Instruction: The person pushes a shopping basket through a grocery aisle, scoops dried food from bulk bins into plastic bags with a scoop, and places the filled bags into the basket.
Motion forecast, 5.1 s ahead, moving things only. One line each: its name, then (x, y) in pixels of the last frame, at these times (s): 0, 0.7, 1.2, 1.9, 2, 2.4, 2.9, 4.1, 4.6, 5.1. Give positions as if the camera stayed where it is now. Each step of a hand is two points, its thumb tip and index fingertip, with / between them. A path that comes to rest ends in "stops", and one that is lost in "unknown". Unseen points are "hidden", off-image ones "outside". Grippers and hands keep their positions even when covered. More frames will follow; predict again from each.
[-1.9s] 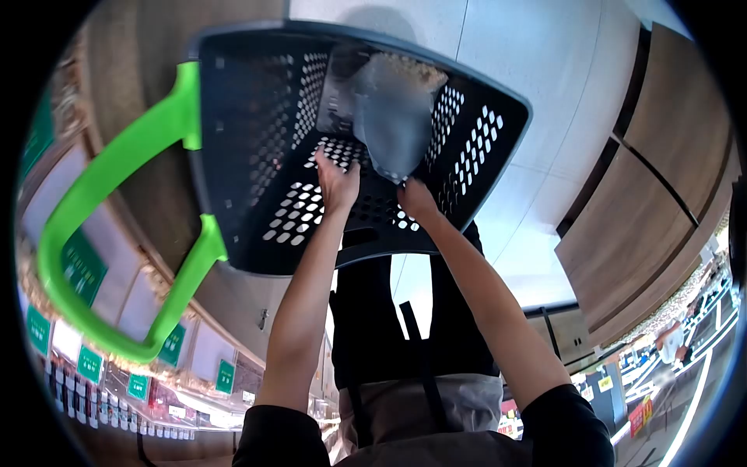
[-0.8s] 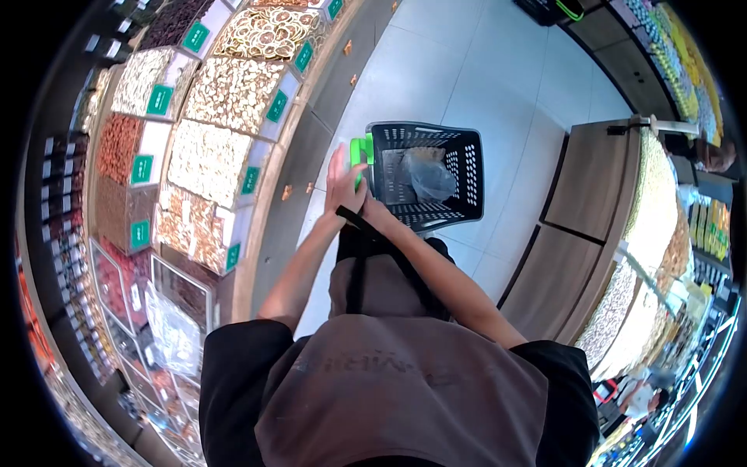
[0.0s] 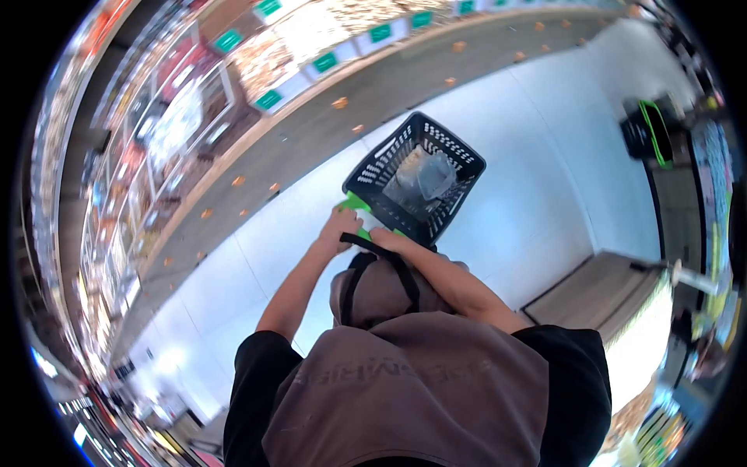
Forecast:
black shopping basket with green handle: (413, 181) (305, 267) (266, 273) (235, 261) (226, 262) (205, 264) (200, 268) (166, 298) (181, 294) (178, 297)
clear plastic bag: (175, 126) (175, 126) (175, 126) (175, 126) (175, 126) (175, 126) (175, 126) (169, 303) (181, 292) (173, 300)
left hand: (353, 234)/(356, 229) (358, 299)/(350, 291) (302, 276)/(297, 276) (264, 279)/(265, 284) (253, 280)/(254, 283) (216, 276)/(218, 279) (206, 272)/(210, 276) (171, 318)/(172, 309) (171, 298)/(181, 301) (167, 305)/(176, 309)
right hand: (364, 247)/(372, 247) (361, 284)/(361, 278) (297, 261)/(296, 260) (257, 265)/(259, 263) (247, 262)/(245, 260) (243, 204)/(243, 194) (179, 225)/(176, 221) (156, 295)/(155, 291) (173, 279)/(172, 278) (166, 287)/(165, 285)

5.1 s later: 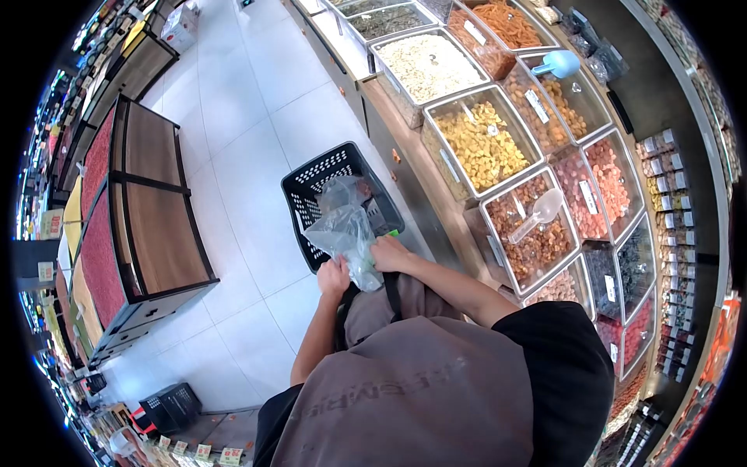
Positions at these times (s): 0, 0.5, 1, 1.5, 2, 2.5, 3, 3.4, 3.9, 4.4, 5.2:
black shopping basket with green handle: (341, 204) (308, 197) (323, 222) (365, 248) (410, 272) (446, 228) stops
clear plastic bag: (345, 239) (353, 225) (408, 229) (410, 192) (428, 191) (448, 201) (489, 234) (517, 282) (549, 314) (576, 298) (550, 263)
clear bin lid: (560, 290) (560, 290) (560, 290) (560, 290) (560, 290) (564, 310) (598, 353) (585, 378) (581, 371) (583, 370) (590, 367)
left hand: (342, 255)/(337, 269) (349, 239)/(350, 252) (402, 241)/(402, 251) (429, 215)/(428, 226) (441, 207)/(439, 216) (448, 217)/(436, 215) (497, 258)/(488, 247) (519, 307)/(512, 294) (522, 328)/(509, 307) (589, 339)/(590, 313) (586, 307)/(594, 299)
right hand: (378, 263)/(380, 256) (375, 239)/(382, 219) (382, 271)/(394, 265) (425, 281)/(430, 277) (564, 324)/(571, 326) (570, 311)/(576, 312) (596, 363)/(600, 368) (588, 380)/(592, 381) (583, 372)/(587, 372) (585, 370)/(589, 370) (586, 281)/(589, 270)

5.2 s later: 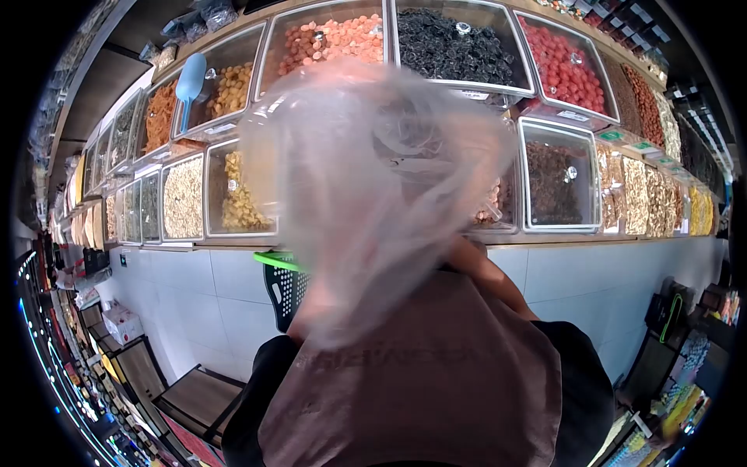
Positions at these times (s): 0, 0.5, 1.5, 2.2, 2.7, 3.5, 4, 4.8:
clear plastic bag: (368, 187) (364, 172) (350, 173) (352, 170) (351, 171) (343, 168) (310, 175) (339, 164)
clear plastic scoop: (491, 210) (491, 210) (456, 189) (456, 188) (465, 188) (449, 175) (467, 189) (489, 205)
left hand: (368, 239)/(375, 208) (366, 224)/(370, 192) (371, 176)/(366, 180) (399, 190)/(394, 187) (389, 180)/(388, 182) (388, 152)/(388, 135) (367, 166)/(365, 145) (404, 178)/(400, 152)
right hand: (376, 180)/(375, 158) (437, 157)/(415, 153) (471, 189)/(488, 184) (463, 205)/(471, 210) (470, 198)/(479, 197) (486, 197)/(499, 199) (380, 152)/(376, 165) (501, 218)/(514, 215)

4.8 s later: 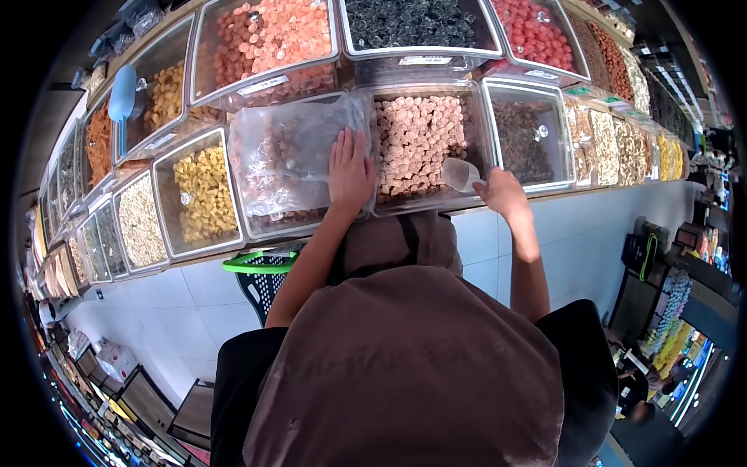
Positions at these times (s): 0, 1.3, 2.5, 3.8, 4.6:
clear plastic bag: (294, 155) (305, 146) (303, 147) (311, 171) (302, 165)
clear plastic scoop: (462, 175) (472, 106) (420, 153) (394, 144) (447, 167)
left hand: (367, 158)/(359, 131) (386, 153)/(360, 117) (367, 145)/(358, 119) (361, 140)/(355, 120) (378, 166)/(367, 144)
right hand: (477, 188)/(490, 183) (492, 139)/(490, 121) (420, 160)/(431, 180) (421, 154)/(438, 165) (465, 174)/(475, 179)

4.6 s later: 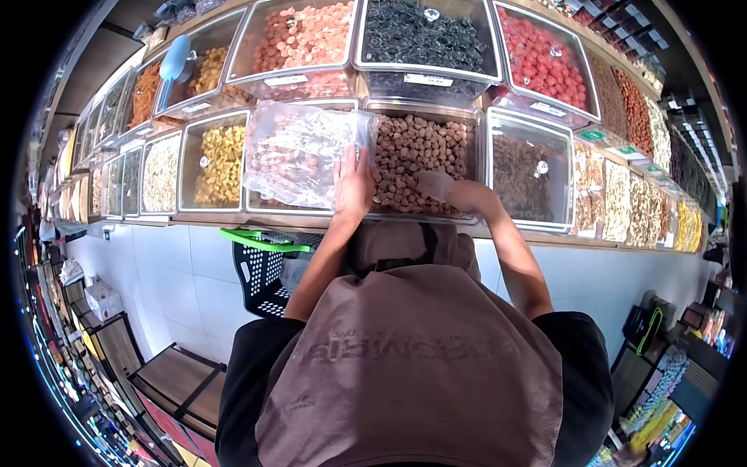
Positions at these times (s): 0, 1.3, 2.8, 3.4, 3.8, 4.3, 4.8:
clear plastic bag: (301, 154) (301, 151) (299, 150) (266, 134) (225, 145) (186, 228) (253, 285)
clear plastic scoop: (435, 184) (402, 162) (422, 162) (410, 54) (396, 16) (400, 27) (400, 27)
left hand: (368, 170)/(363, 148) (352, 163)/(349, 145) (358, 186)/(347, 159) (248, 162)/(257, 148) (172, 164)/(176, 146) (125, 267)/(131, 244) (250, 349)/(251, 339)
right hand: (451, 194)/(462, 202) (410, 169)/(419, 187) (432, 190)/(440, 191) (436, 96)/(436, 99) (411, 42)/(423, 36) (265, 195)/(240, 132) (283, 344)/(266, 333)

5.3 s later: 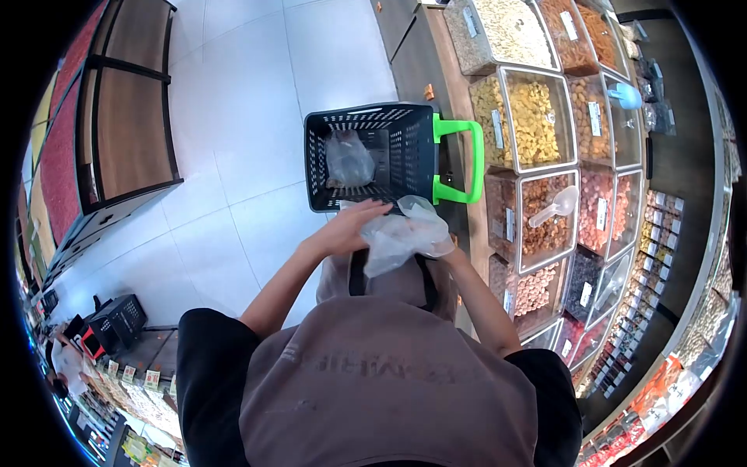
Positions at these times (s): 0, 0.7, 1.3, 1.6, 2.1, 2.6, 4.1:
black shopping basket with green handle: (376, 158) (376, 158) (376, 158) (376, 158) (371, 163) (335, 159) (323, 12)
clear plastic bag: (403, 233) (364, 182) (382, 171) stops
left hand: (374, 244)/(387, 208) (375, 175)/(373, 179) (399, 184)/(399, 184) (428, 182)/(427, 179) (474, 199)/(470, 190) (369, 250)/(360, 245) (324, 46)/(324, 19)
right hand: (408, 235)/(391, 225) (388, 166)/(386, 168) (389, 172)/(389, 174) (394, 167)/(396, 166) (470, 187)/(468, 167) (391, 240)/(393, 235) (339, 41)/(341, 40)

